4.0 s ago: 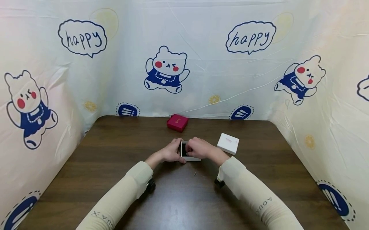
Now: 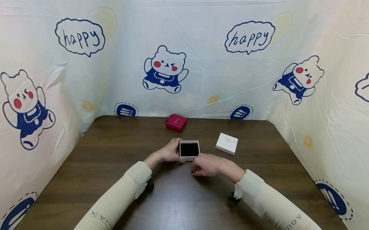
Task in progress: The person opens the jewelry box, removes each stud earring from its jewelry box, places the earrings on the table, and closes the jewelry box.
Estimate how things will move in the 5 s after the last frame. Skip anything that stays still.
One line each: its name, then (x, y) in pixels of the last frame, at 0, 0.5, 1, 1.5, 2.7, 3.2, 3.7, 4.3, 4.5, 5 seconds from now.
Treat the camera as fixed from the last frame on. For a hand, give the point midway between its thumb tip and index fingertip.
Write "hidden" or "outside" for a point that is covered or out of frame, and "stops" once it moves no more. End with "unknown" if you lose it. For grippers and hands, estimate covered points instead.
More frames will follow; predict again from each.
white jewelry box lid: (227, 143) (227, 143) (227, 143) (227, 143) (227, 143) (227, 143) (226, 143) (226, 144) (225, 144) (219, 143)
right hand: (189, 175) (192, 173) (192, 169) (193, 159) (205, 143) (211, 142) (215, 141) (216, 142) (216, 142) (210, 142)

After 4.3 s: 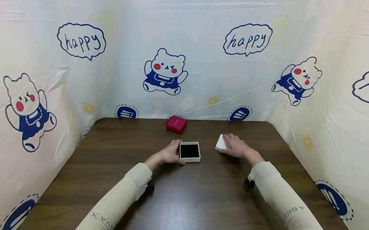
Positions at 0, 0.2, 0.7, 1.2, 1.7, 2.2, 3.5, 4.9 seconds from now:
white jewelry box lid: (226, 144) (224, 144) (219, 143) (214, 144) (210, 144) (204, 146) (195, 148) (188, 149)
right hand: (216, 143) (216, 143) (210, 143) (205, 144) (200, 144) (196, 147) (186, 149) (178, 150)

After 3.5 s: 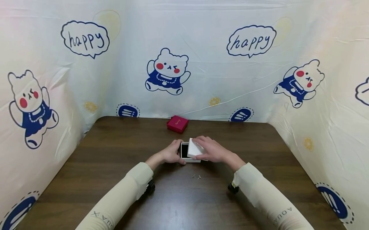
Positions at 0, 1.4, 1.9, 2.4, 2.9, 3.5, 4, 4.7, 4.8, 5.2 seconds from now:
white jewelry box base: (189, 153) (189, 153) (189, 153) (189, 153) (189, 153) (190, 160) (194, 159) (203, 138) (206, 135) (214, 128)
white jewelry box lid: (197, 148) (190, 149) (190, 151) (191, 151) (190, 151) (190, 152) (193, 150) (204, 132) (207, 129) (217, 122)
left hand: (179, 153) (179, 152) (179, 153) (179, 152) (179, 153) (180, 153) (181, 150) (179, 140) (178, 137) (177, 127)
right hand: (187, 149) (180, 150) (180, 152) (180, 152) (181, 152) (182, 153) (185, 152) (198, 133) (202, 129) (212, 124)

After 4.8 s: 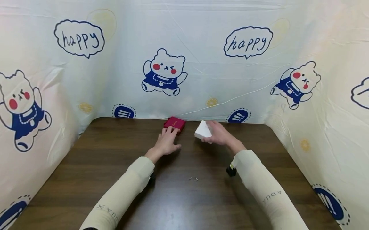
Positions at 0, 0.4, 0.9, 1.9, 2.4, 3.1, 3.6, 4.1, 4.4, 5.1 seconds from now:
white jewelry box base: (202, 137) (211, 129) (212, 134) stops
white jewelry box lid: (204, 130) (214, 124) (214, 129) stops
red jewelry box lid: (175, 124) (175, 124) (176, 124) (179, 129) (181, 136) (186, 149) stops
red jewelry box base: (175, 128) (175, 128) (177, 128) (179, 135) (182, 142) (186, 155) (186, 158) stops
left hand: (175, 138) (174, 128) (172, 128) (171, 132) (175, 140) (178, 152) stops
right hand: (199, 131) (209, 125) (210, 129) (210, 133) (210, 136) (199, 146) (186, 153) (181, 151) stops

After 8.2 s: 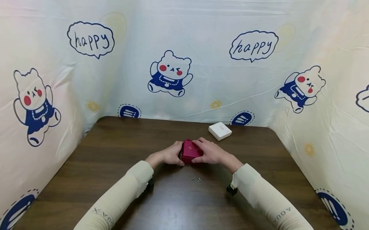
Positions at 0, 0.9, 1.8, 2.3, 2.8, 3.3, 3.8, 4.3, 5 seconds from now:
red jewelry box lid: (193, 149) (194, 150) (198, 150) (201, 150) (205, 150) (208, 149) (211, 148) (216, 148) (221, 149)
right hand: (186, 151) (188, 152) (193, 152) (196, 152) (201, 152) (203, 152) (206, 150) (210, 149) (217, 152)

